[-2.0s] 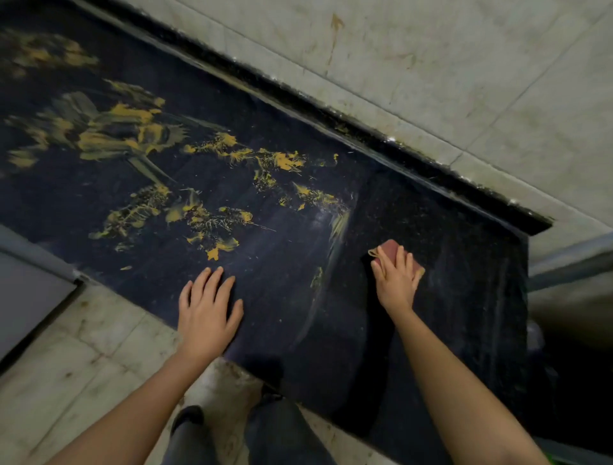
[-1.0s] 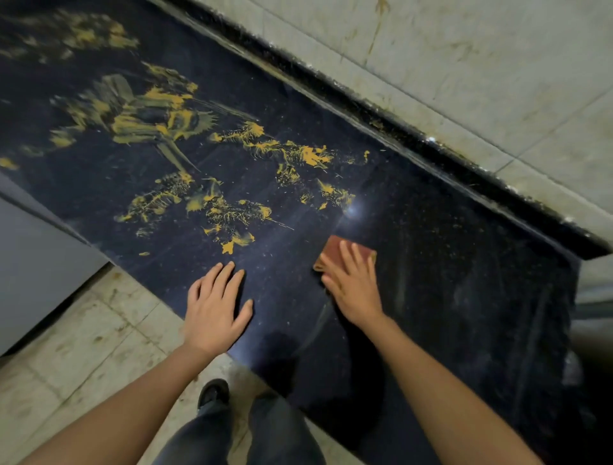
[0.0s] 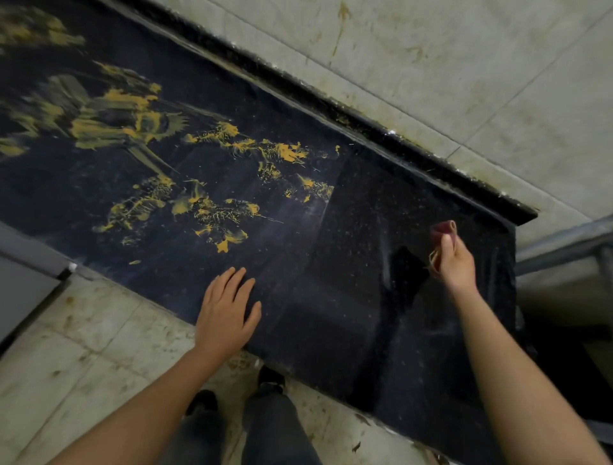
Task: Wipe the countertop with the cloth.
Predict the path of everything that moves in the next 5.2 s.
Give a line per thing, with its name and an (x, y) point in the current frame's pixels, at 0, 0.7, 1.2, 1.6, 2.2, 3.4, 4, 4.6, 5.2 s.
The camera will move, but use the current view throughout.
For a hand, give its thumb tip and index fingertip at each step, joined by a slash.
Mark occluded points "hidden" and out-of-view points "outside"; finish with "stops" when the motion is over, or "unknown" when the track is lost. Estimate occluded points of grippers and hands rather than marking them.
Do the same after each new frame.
pink cleaning cloth: (442, 240) (335, 320) (289, 311) (358, 228) (337, 141) (227, 308) (259, 247) (345, 155) (313, 158)
left hand: (257, 295)/(245, 287) (265, 294)/(246, 287) (156, 291)/(154, 275) (165, 263)/(160, 256) (178, 254)/(171, 255) (96, 243)/(76, 218) (86, 220)/(70, 198) (82, 214)/(68, 205) (83, 214)/(67, 205)
right hand: (444, 234)/(438, 231) (313, 331)/(306, 326) (313, 290)/(290, 292) (348, 229)/(351, 219) (335, 137)/(335, 134) (192, 331)/(221, 294) (276, 225)/(257, 235) (327, 157)/(340, 147) (296, 168)/(298, 155)

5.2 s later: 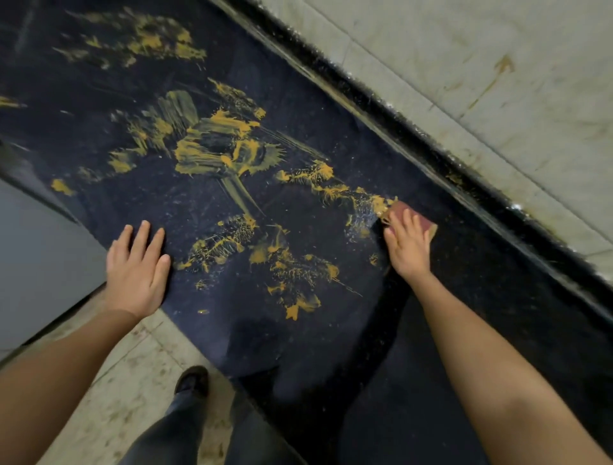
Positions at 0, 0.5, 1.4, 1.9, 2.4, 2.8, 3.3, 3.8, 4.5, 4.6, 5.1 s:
pink cleaning cloth: (409, 221) (290, 344) (328, 322) (422, 207) (414, 180) (385, 197) (373, 207) (271, 295) (136, 361) (203, 338) (357, 253)
left hand: (168, 250)/(156, 229) (169, 252)/(161, 233) (177, 256)/(164, 229) (176, 251)/(163, 238) (173, 248)/(158, 234) (175, 255)/(161, 234) (175, 255)/(161, 234) (180, 256)/(164, 228) (164, 251)/(160, 226) (162, 245)/(160, 221) (171, 226)/(167, 204)
right hand: (387, 228)/(391, 211) (254, 360)/(269, 334) (357, 312)/(334, 299) (405, 208)/(422, 202) (392, 183)/(403, 175) (384, 189)/(394, 177) (363, 208)/(379, 191) (243, 296)/(285, 268) (127, 368)/(165, 333) (201, 331)/(203, 310) (350, 254)/(374, 242)

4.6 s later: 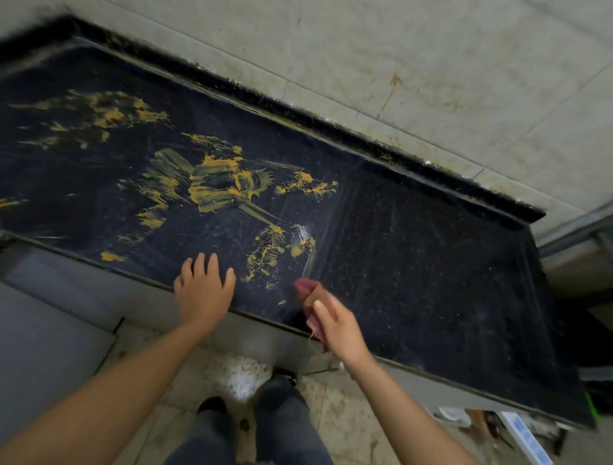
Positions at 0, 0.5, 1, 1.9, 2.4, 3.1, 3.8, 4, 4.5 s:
pink cleaning cloth: (310, 305) (356, 224) (336, 165) (321, 270) (289, 324) (343, 206) (321, 155) (318, 174) (291, 271)
left hand: (229, 268)/(211, 253) (220, 255)/(204, 241) (225, 246)/(202, 249) (228, 250)/(208, 242) (227, 264)/(209, 250) (226, 253)/(210, 251) (226, 246)/(206, 251) (226, 246)/(204, 251) (227, 254)/(210, 239)
right hand: (309, 299)/(298, 289) (354, 225)/(362, 214) (331, 167)/(337, 157) (314, 272)/(317, 263) (282, 322)/(281, 315) (347, 197)/(340, 195) (316, 159)/(319, 149) (311, 178)/(313, 167) (282, 267)/(281, 276)

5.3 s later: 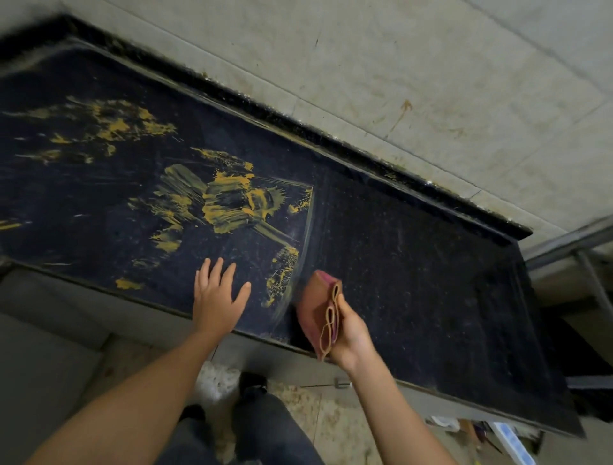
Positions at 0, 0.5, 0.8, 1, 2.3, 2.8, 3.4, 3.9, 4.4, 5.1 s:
pink cleaning cloth: (320, 311) (344, 184) (316, 166) (313, 164) (259, 347) (312, 300) (324, 257) (334, 221) (324, 269) (322, 240)
left hand: (246, 278)/(231, 259) (247, 272)/(223, 269) (245, 271)/(222, 270) (245, 272)/(221, 269) (198, 297)/(185, 276) (204, 289)/(192, 265) (236, 267)/(219, 246) (221, 274)/(205, 255) (214, 280)/(198, 267) (215, 286)/(198, 281)
right hand: (335, 292)/(314, 292) (352, 181)/(344, 173) (315, 164)/(316, 157) (309, 164)/(312, 155) (267, 323)/(253, 320) (307, 293)/(316, 271) (327, 250)/(325, 246) (356, 218)/(348, 208) (323, 271)/(319, 271) (325, 232)/(319, 240)

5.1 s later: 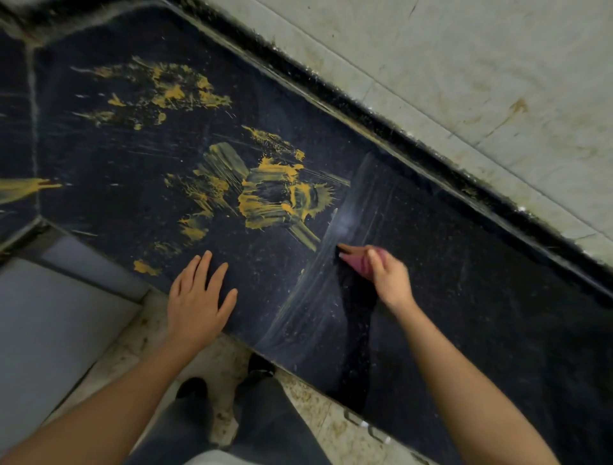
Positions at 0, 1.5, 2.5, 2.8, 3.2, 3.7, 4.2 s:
pink cleaning cloth: (364, 260) (328, 307) (435, 200) (406, 191) (373, 157) (363, 160) (338, 236)
left hand: (232, 289)/(219, 276) (238, 276)/(220, 261) (247, 281)/(221, 250) (243, 276)/(211, 272) (246, 279)/(209, 271) (246, 279)/(208, 269) (249, 278)/(216, 267)
right hand: (370, 251)/(360, 259) (295, 321)/(308, 289) (427, 197)/(429, 188) (379, 188)/(398, 183) (352, 164)/(362, 152) (349, 160)/(363, 148) (319, 240)/(338, 218)

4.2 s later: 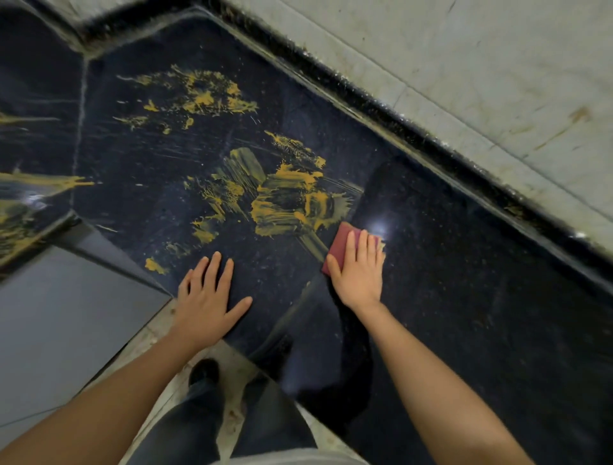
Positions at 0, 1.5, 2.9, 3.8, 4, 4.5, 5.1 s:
pink cleaning cloth: (351, 249) (383, 212) (250, 319) (382, 223) (371, 206) (358, 229) (367, 131)
left hand: (251, 285)/(225, 270) (189, 247)/(181, 247) (156, 223)/(149, 206) (153, 226)/(146, 213) (157, 222)/(147, 209) (159, 228)/(142, 216) (154, 220)/(144, 227)
right hand: (330, 252)/(354, 230) (369, 211)/(389, 201) (231, 321)/(247, 309) (383, 220)/(387, 211) (365, 204)/(386, 201) (327, 229)/(358, 223) (342, 134)/(360, 127)

